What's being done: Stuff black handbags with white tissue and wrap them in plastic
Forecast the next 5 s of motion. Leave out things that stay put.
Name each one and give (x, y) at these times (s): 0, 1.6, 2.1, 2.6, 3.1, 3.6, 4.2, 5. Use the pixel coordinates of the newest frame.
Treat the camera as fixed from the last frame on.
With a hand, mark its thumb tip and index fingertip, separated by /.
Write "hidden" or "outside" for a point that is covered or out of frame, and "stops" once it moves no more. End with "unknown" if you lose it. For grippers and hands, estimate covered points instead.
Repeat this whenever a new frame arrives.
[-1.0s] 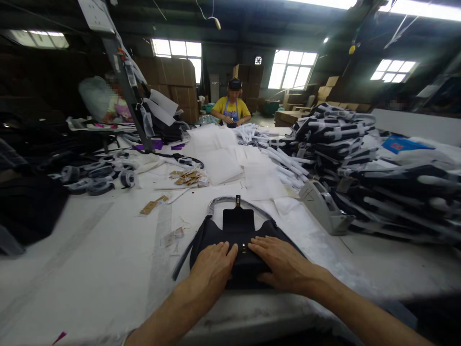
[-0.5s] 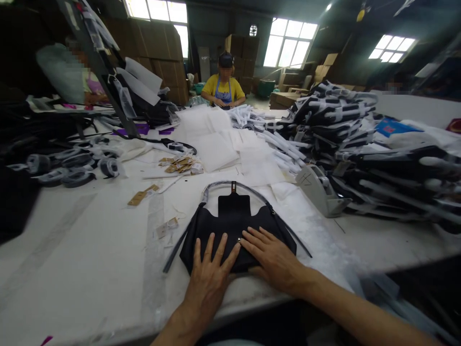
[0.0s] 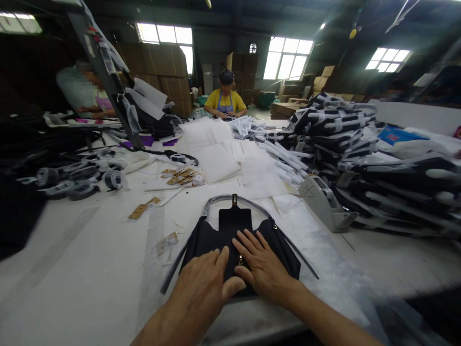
white tissue sheet: (261, 177) (255, 168) (235, 229) (246, 234) (233, 238) (244, 243) (243, 244) (238, 247)
left hand: (239, 282)/(232, 250) (238, 267)/(236, 237) (190, 230)/(208, 218) (209, 238)/(207, 225) (201, 247)/(187, 228) (223, 278)/(221, 266) (251, 282)/(252, 258) (239, 283)/(247, 277)
right hand: (237, 271)/(232, 243) (262, 178)/(255, 180) (278, 242)/(277, 252) (277, 248)/(253, 242) (243, 294)/(231, 256) (250, 282)/(235, 268) (249, 285)/(237, 267) (245, 285)/(241, 270)

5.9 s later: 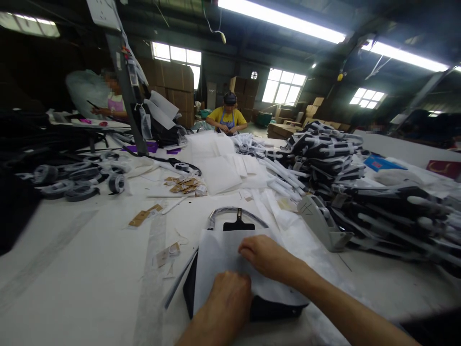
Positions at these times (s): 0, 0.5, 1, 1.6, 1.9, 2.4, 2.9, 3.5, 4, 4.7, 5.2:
black handbag: (243, 279) (243, 279) (243, 279) (244, 275) (245, 274) (244, 272) (246, 272) (244, 273) (242, 271) (244, 271) (239, 261)
white tissue sheet: (238, 262) (244, 263) (245, 272) (244, 268) (244, 271) (246, 279) (246, 279) (246, 279) (246, 279) (246, 279) (244, 270)
left hand: (242, 291)/(246, 297) (240, 271)/(244, 260) (237, 256)/(235, 244) (246, 268)/(234, 239) (242, 267)/(231, 244) (240, 270)/(233, 252) (242, 274)/(242, 263) (240, 311)/(253, 300) (236, 287)/(241, 277) (241, 298)/(249, 301) (234, 285)/(230, 262)
right hand: (247, 251)/(243, 260) (244, 250)/(238, 245) (243, 243)/(247, 251) (245, 235)/(252, 216) (249, 237)/(248, 224) (246, 262)/(237, 258) (253, 275)/(246, 274) (253, 289)/(242, 288) (252, 288)/(244, 287) (247, 281)/(246, 286) (264, 253)/(261, 245)

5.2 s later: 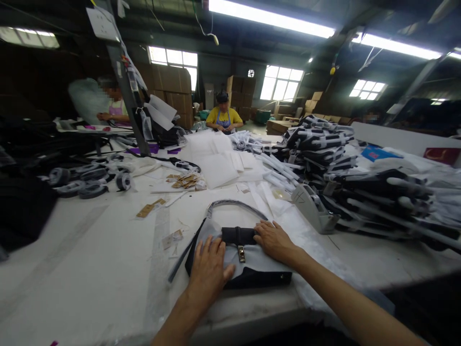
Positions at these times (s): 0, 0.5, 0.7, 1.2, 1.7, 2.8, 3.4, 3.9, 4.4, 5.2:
folded white foam pad: hidden hidden hidden hidden hidden (246, 161) (246, 161) (239, 162) (249, 176) (237, 252)
left hand: (229, 262)/(226, 244) (232, 264)/(221, 232) (231, 266)/(221, 231) (220, 235)/(219, 230) (223, 237)/(222, 226) unknown
right hand: (257, 236)/(254, 230) (263, 226)/(263, 224) (251, 228)/(249, 212) (247, 256)/(246, 232) (248, 254)/(248, 230) unknown

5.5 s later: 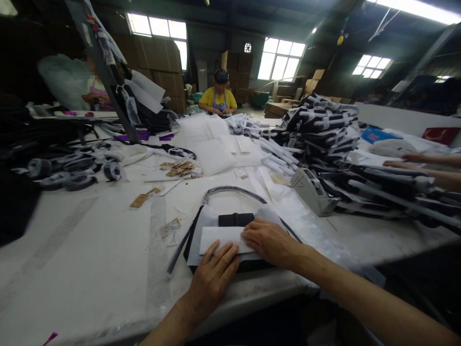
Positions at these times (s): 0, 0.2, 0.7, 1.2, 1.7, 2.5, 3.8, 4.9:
long white foam strip: hidden hidden hidden hidden hidden hidden (280, 152) (254, 274)
right hand: (249, 240)/(246, 244) (245, 244)/(246, 248) (372, 242)/(374, 253) (404, 213)/(386, 226) (394, 244)/(394, 235) (242, 249)/(235, 243) (309, 170)/(304, 162) (287, 265)/(286, 263)

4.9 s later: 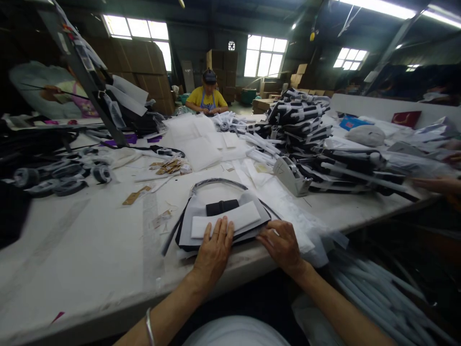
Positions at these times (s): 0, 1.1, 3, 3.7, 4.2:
black handbag: (223, 219) (218, 210) (224, 210) stops
white tissue sheet: (223, 218) (218, 207) (224, 209) stops
folded white foam pad: (225, 220) (220, 210) (225, 212) stops
long white foam strip: (234, 245) (223, 227) (223, 235) stops
left hand: (226, 244)/(232, 225) (213, 229)/(227, 211) (228, 230)/(232, 218) (230, 224)/(234, 213) (226, 228)/(231, 216)
right hand: (262, 235)/(261, 234) (238, 223)/(231, 213) (233, 249)/(224, 246) (225, 187)/(229, 187) (220, 187)/(224, 189)

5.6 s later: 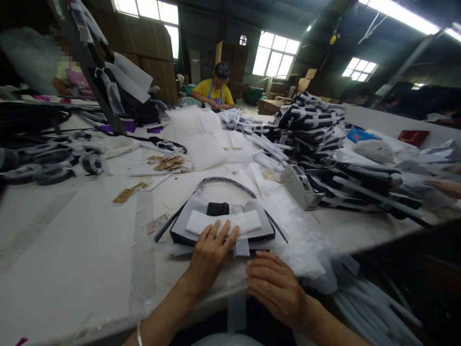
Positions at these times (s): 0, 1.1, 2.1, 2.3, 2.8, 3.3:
translucent white wrapping band: (241, 245) (262, 256) (258, 263) (256, 272) (251, 228) (248, 231)
left hand: (228, 243)/(239, 229) (240, 242)/(253, 229) (248, 244)/(251, 242) (245, 242)/(249, 241) (246, 247)/(250, 240) (243, 241)/(246, 240)
right hand: (252, 290)/(243, 284) (274, 267)/(261, 268) (270, 270)/(255, 266) (267, 281)/(253, 281) (253, 227)/(255, 234) (246, 225)/(251, 228)

